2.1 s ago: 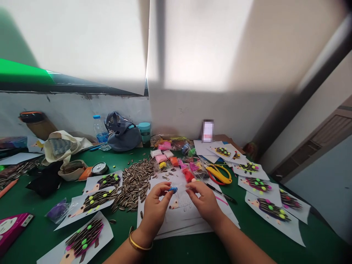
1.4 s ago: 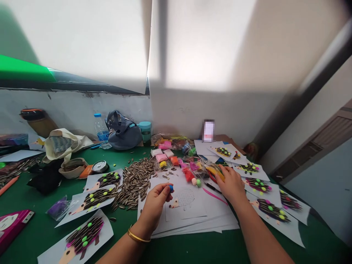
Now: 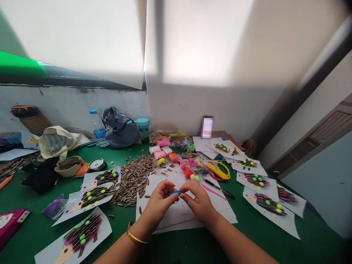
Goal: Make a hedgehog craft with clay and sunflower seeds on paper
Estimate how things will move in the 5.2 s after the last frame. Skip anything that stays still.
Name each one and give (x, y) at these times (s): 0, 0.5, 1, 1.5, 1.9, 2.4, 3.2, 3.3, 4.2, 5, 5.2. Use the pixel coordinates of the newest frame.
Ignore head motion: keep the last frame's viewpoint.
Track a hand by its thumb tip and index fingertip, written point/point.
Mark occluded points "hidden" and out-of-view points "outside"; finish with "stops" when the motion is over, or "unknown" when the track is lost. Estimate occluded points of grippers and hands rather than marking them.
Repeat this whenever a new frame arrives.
blue clay lump: (175, 193) (179, 194) (169, 194) (164, 178) (164, 183) (167, 186) (167, 185) (168, 185) hidden hidden hidden
paper with hedgehog outline: (179, 210) (179, 210) (179, 210) (179, 210) (176, 203) (181, 202) stops
left hand: (180, 193)/(174, 187) (179, 192)/(178, 190) (179, 194)/(175, 192) (163, 179)/(165, 176) (170, 183)/(170, 180) (172, 187)/(173, 184) (174, 187)/(174, 181) (176, 185)/(178, 182) (193, 171)/(190, 176) (195, 171)/(193, 174) (196, 179)/(197, 176)
right hand: (180, 195)/(179, 193) (183, 194)/(181, 197) (180, 197)/(179, 196) (194, 187)/(189, 182) (189, 195)/(181, 184) (199, 181)/(193, 174) (194, 177)/(193, 174) (194, 178)/(192, 174) (193, 181)/(191, 176) (212, 167)/(210, 167) (206, 170)/(202, 169)

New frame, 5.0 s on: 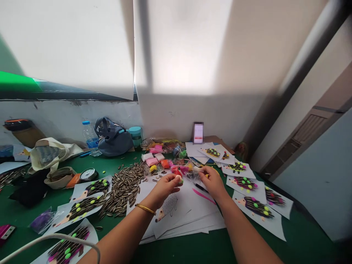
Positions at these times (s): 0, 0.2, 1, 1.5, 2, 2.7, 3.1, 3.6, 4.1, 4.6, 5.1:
blue clay lump: hidden hidden hidden (160, 193) (166, 198) (164, 201) (160, 199) (154, 196) (156, 198) (156, 199) (158, 200)
cream clay ball: (179, 177) hidden hidden hidden (187, 186) stops
small clear plastic bag: (196, 172) (187, 177) (183, 180) (184, 182) stops
left hand: (182, 177)/(182, 181) (185, 186)/(186, 183) (182, 184)/(183, 178) (165, 192)/(164, 184) (166, 195)/(164, 195) (168, 203)/(165, 199) (169, 202)/(165, 201) (161, 194)/(164, 194) (162, 196)/(164, 198) stops
right hand: (201, 172)/(199, 173) (194, 176)/(190, 175) (188, 188)/(182, 188) (184, 188)/(178, 183) (169, 202)/(167, 196) (168, 203)/(167, 201) (169, 204)/(167, 206) (181, 191)/(177, 191) (188, 197)/(182, 193) (193, 201)/(185, 198) (195, 208)/(188, 199)

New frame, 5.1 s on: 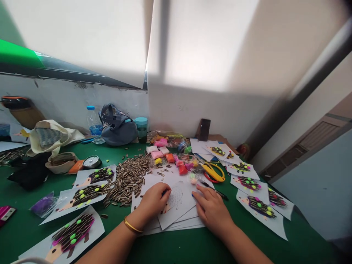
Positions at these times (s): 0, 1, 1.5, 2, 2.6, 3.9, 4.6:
blue clay lump: (164, 192) (164, 192) (159, 185) (161, 190) stops
left hand: (169, 191)/(171, 193) (169, 192)/(171, 193) (165, 183)/(167, 184) (162, 191)/(166, 189) stops

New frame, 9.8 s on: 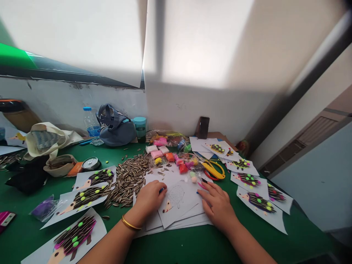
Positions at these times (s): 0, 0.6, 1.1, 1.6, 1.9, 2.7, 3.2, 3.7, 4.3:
small blue clay piece: (197, 192) (198, 190) (198, 189) (190, 191) (184, 194) stops
right hand: (205, 199)/(198, 192) (205, 198)/(198, 193) (205, 197)/(198, 189) (198, 199)/(190, 192) (190, 196)/(184, 193) (186, 193)/(185, 194) (185, 194)/(184, 194) (189, 193)/(183, 193) (189, 194)/(183, 191)

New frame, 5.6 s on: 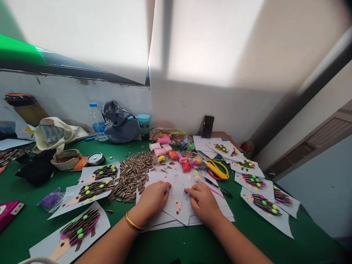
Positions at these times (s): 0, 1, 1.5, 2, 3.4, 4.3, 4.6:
blue clay lump: (166, 191) (166, 191) (166, 191) (165, 190) (177, 196) (173, 196) (165, 186)
left hand: (167, 191)/(170, 188) (168, 191)/(171, 187) (168, 191)/(171, 187) (167, 192)/(171, 181) (180, 199)/(181, 198) (182, 197)/(180, 200) (172, 185)/(174, 183)
right hand: (194, 197)/(184, 190) (194, 196)/(184, 190) (195, 196)/(185, 190) (196, 195)/(186, 190) (186, 196)/(184, 197) (190, 195)/(190, 200) (204, 189)/(202, 188)

